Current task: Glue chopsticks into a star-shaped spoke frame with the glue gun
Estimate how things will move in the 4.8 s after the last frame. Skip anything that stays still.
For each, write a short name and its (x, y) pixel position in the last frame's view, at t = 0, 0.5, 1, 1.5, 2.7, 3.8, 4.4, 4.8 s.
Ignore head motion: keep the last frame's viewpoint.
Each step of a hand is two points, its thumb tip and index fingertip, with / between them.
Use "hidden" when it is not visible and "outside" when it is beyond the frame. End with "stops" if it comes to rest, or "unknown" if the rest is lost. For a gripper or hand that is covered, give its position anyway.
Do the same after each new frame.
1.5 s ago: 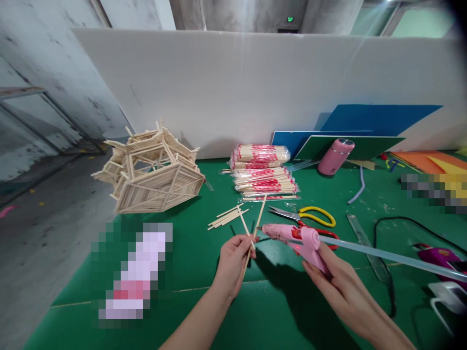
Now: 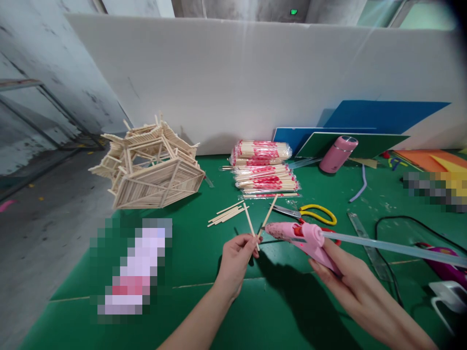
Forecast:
pink hot glue gun: (306, 238) (309, 237) (322, 218) (336, 210) stops
short wooden chopstick piece: (251, 226) (251, 226) (251, 225) (250, 225) (236, 222) (233, 233) stops
left hand: (259, 239)/(261, 250) (259, 239)/(261, 248) (259, 238)/(261, 246) (257, 237)/(260, 246) (251, 233)/(249, 230) (253, 235)/(249, 233) (250, 233)/(246, 231) (248, 232)/(245, 231)
right hand: (316, 267)/(308, 255) (317, 266)/(309, 253) (324, 246)/(325, 225) (337, 220)/(345, 211) (265, 245)/(258, 242) (260, 244)/(255, 237) (256, 241)/(250, 233) (255, 239)/(248, 232)

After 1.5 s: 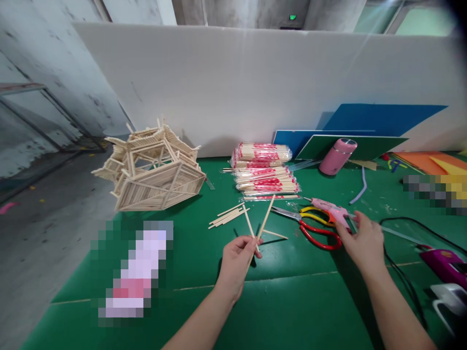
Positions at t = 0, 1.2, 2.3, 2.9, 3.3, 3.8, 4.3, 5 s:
short wooden chopstick piece: (250, 227) (237, 224) (234, 235) stops
left hand: (257, 239)/(261, 248) (252, 235)/(250, 232) (254, 236)/(250, 235) (250, 234)/(247, 233) (249, 234)/(246, 232) (251, 236)/(248, 233) stops
right hand: (337, 222)/(345, 213) (265, 247)/(259, 243) (261, 246)/(256, 239) (257, 242)/(251, 235) (255, 241)/(249, 234) (257, 243)/(250, 235) stops

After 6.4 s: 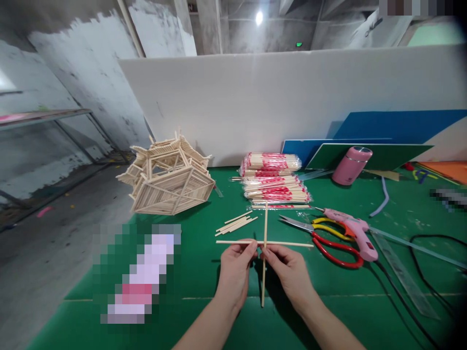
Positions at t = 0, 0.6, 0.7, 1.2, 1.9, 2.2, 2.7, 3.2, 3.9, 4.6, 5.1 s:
right hand: (263, 251)/(257, 243) (264, 251)/(257, 244) (264, 252)/(257, 244) (264, 252)/(257, 244) (264, 252)/(257, 244) (264, 252)/(257, 244) (264, 251)/(257, 245) (263, 251)/(257, 244) (262, 252)/(256, 245) (259, 254)/(251, 246) (261, 259)/(251, 250)

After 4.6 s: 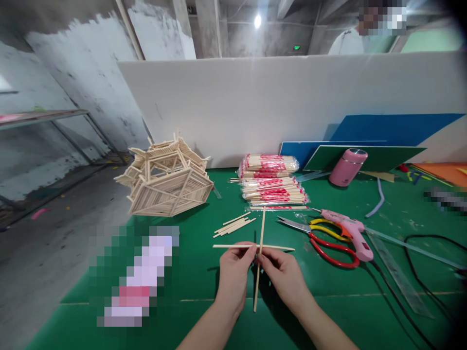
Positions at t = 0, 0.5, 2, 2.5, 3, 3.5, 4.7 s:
right hand: (258, 255)/(249, 247) (259, 261)/(249, 252) (270, 256)/(262, 247) stops

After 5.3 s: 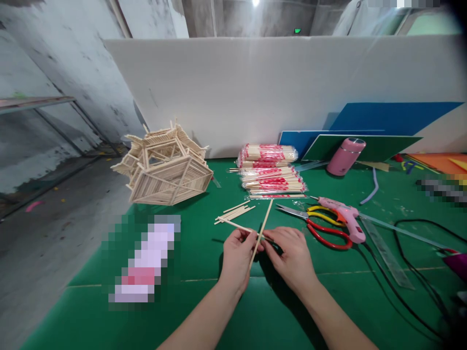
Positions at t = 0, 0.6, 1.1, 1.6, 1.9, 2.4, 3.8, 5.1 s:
right hand: (266, 242)/(261, 234) (276, 240)/(272, 226) (278, 241)/(275, 225) (268, 241)/(263, 228) (269, 241)/(264, 234) stops

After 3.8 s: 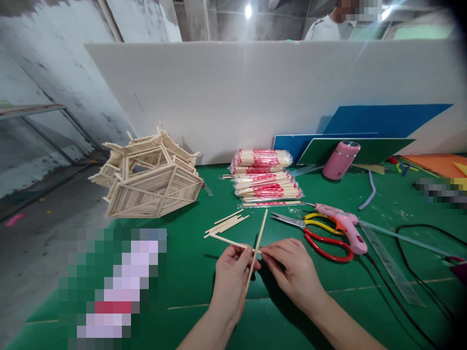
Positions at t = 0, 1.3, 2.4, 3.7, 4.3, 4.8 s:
T-shaped chopstick frame: (256, 251) (255, 251) (256, 251) (270, 260) (258, 251) (258, 252)
short wooden chopstick piece: (233, 242) (230, 244) (231, 244) (243, 249) (232, 244) (233, 245)
left hand: (254, 247)/(250, 249) (254, 249)/(249, 249) (254, 248)/(251, 250) (269, 256)/(264, 257) (256, 249)/(252, 250) (258, 250)/(254, 250)
right hand: (268, 257)/(260, 254) (267, 257)/(259, 253) (267, 257)/(259, 254) (276, 241)/(271, 237) (269, 259)/(263, 252) (269, 257)/(262, 256)

